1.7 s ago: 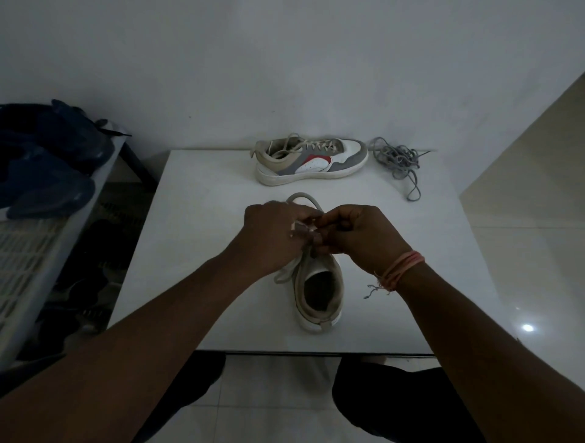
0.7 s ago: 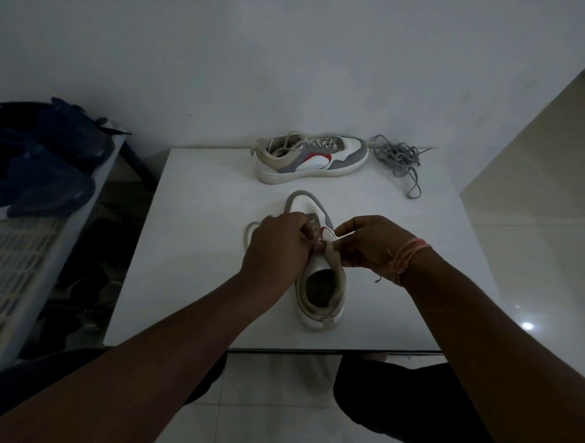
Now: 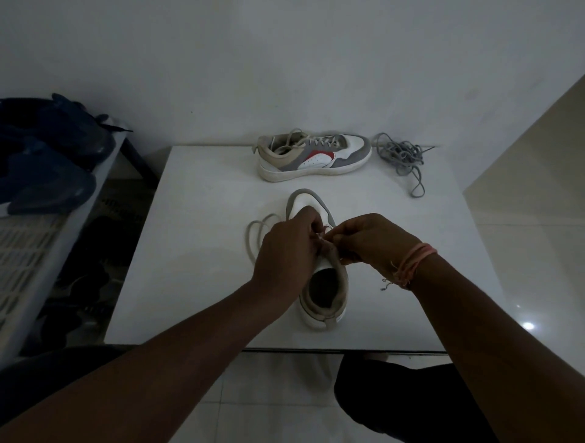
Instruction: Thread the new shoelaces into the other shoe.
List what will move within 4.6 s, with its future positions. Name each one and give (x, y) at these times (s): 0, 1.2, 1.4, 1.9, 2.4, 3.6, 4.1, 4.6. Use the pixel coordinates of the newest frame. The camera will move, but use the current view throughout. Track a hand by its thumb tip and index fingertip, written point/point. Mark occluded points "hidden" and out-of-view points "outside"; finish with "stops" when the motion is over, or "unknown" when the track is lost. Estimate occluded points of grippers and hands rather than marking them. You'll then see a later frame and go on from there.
white and grey sneaker: (323, 265) (319, 258) (318, 258) (319, 259) (317, 259) (315, 261) (317, 253) (313, 260)
beige shoelace: (321, 236) (325, 244) (315, 240) (317, 240) (317, 237) (325, 231) (330, 230) (302, 232)
left hand: (317, 232)/(319, 229) (327, 252)/(290, 260) (325, 249)/(294, 257) (328, 252)/(293, 267) (314, 238)/(300, 244) (319, 190)/(326, 218) (308, 226)/(307, 248) (309, 225)/(299, 190)
right hand: (336, 244)/(325, 243) (376, 243)/(378, 237) (331, 242)/(329, 243) (331, 243)/(329, 243) (333, 246)/(331, 240) (332, 199)/(323, 213) (386, 200)/(383, 206) (310, 229)/(298, 212)

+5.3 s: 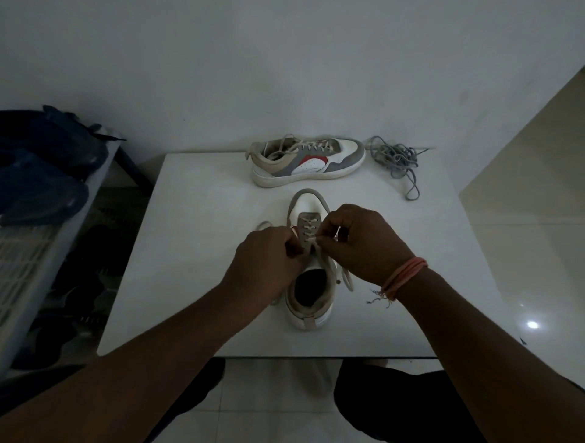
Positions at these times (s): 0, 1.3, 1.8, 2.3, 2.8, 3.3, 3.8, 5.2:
beige shoelace: (310, 236) (304, 244) (304, 238) (290, 230) (305, 247) (306, 245) (299, 251) (308, 220)
left hand: (309, 254)/(299, 250) (295, 256)/(300, 252) (283, 228)/(284, 232) (248, 205)/(275, 215) (300, 246)/(295, 262) (305, 257)/(284, 267) (267, 262)/(250, 277) (297, 199)/(292, 212)
right hand: (320, 238)/(321, 237) (312, 248)/(316, 240) (315, 265)/(315, 234) (319, 246)/(324, 237) (318, 251)/(325, 240) (323, 250)/(326, 241) (324, 249)/(329, 243) (324, 203)/(318, 222)

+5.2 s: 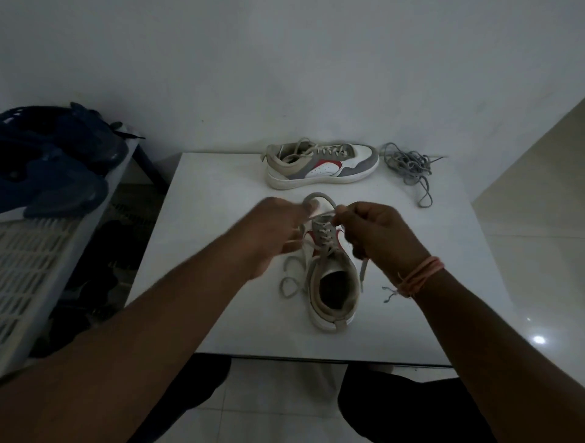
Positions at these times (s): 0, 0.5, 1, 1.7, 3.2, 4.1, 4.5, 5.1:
beige shoelace: (324, 224) (317, 227) (333, 241) (327, 235) (328, 234) (326, 233) (324, 239) (320, 251)
left hand: (314, 202)/(308, 215) (274, 206)/(274, 208) (331, 240)/(334, 232) (343, 249)/(339, 249) (337, 251)/(327, 245) (338, 253)/(322, 249) (336, 257)/(314, 234) (326, 280)/(285, 254)
right hand: (341, 207)/(334, 226) (347, 236)/(335, 236) (340, 257)/(349, 246) (342, 257)/(344, 255) (347, 259)/(342, 256) (343, 257)/(338, 253) (345, 249)/(341, 254) (335, 251)/(339, 253)

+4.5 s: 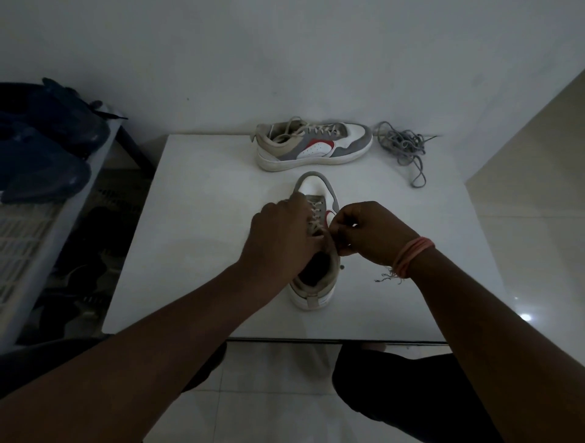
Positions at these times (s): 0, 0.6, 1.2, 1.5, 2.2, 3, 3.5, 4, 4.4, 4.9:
white and grey sneaker: (322, 239) (314, 239) (315, 238) (315, 238) (316, 238) (320, 242) (320, 259) (324, 304) stops
beige shoelace: (315, 219) (311, 231) (317, 230) (316, 228) (317, 221) (321, 216) (317, 226) (324, 264) (331, 258) (314, 264)
left hand: (328, 237)/(305, 215) (318, 260)/(276, 236) (318, 258)/(278, 240) (321, 259)/(280, 239) (314, 254)/(290, 241) (303, 219)/(296, 239) (302, 238)/(316, 252) (286, 245)/(296, 268) (268, 225)/(274, 224) (314, 244)/(333, 250)
right hand: (337, 229)/(333, 235) (327, 231)/(331, 233) (350, 225)/(356, 228) (343, 247)/(351, 228) (338, 230)/(338, 237) (339, 222)/(341, 238) (349, 220)/(345, 255) (306, 224)/(290, 245) (388, 258)/(391, 278) (297, 212)/(286, 212)

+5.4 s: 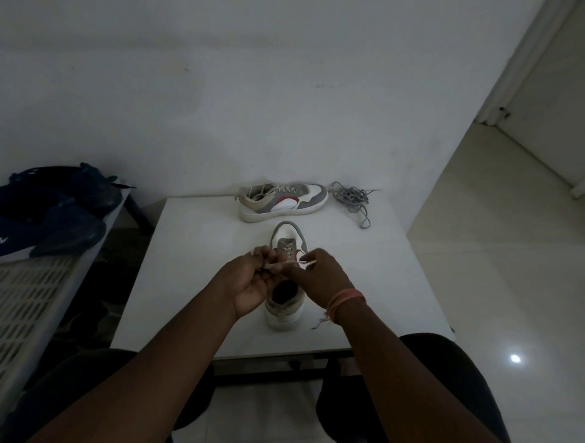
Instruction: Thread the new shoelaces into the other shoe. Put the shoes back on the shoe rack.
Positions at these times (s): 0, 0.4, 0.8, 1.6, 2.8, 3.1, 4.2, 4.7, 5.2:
white and grey sneaker: (286, 279) (286, 279) (286, 258) (288, 272) (283, 265) (285, 260) (291, 261) (323, 226) (304, 240)
white and grey sneaker: (282, 202) (282, 202) (282, 202) (282, 202) (282, 202) (282, 202) (282, 202) (285, 207) (261, 251)
beige shoelace: (288, 263) (274, 272) (287, 253) (288, 258) (286, 255) (307, 236) stops
left hand: (266, 256)/(272, 256) (278, 268)/(286, 272) (277, 271)/(292, 273) (275, 298)/(272, 298) (279, 295)/(276, 295) (267, 290)/(264, 286) (264, 240)/(273, 235) (269, 227)/(265, 199) (275, 274)/(266, 260)
right hand: (276, 267)/(296, 261) (286, 262)/(281, 262) (280, 276)/(280, 264) (312, 276)/(311, 273) (279, 283)/(277, 280) (272, 284)/(278, 272) (295, 273)/(305, 271) (320, 256)/(321, 260) (308, 255)/(311, 258)

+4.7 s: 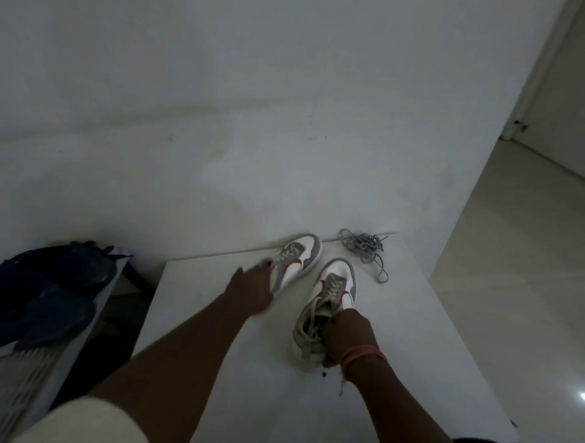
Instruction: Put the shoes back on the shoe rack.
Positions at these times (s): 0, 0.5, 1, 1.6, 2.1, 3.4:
white and grey sneaker: (326, 303) (307, 322) (300, 328) (294, 320) (281, 284) outside
white and grey sneaker: (288, 265) (260, 326) (256, 335) (254, 326) (244, 290) outside
left hand: (271, 292)/(266, 259) (277, 359)/(268, 335) (250, 342)/(236, 343) (248, 333)/(234, 335) (240, 297)/(235, 314) outside
right hand: (330, 327)/(332, 330) (316, 329)/(320, 331) (309, 338)/(312, 338) (301, 324)/(309, 324) (283, 292)/(296, 287) outside

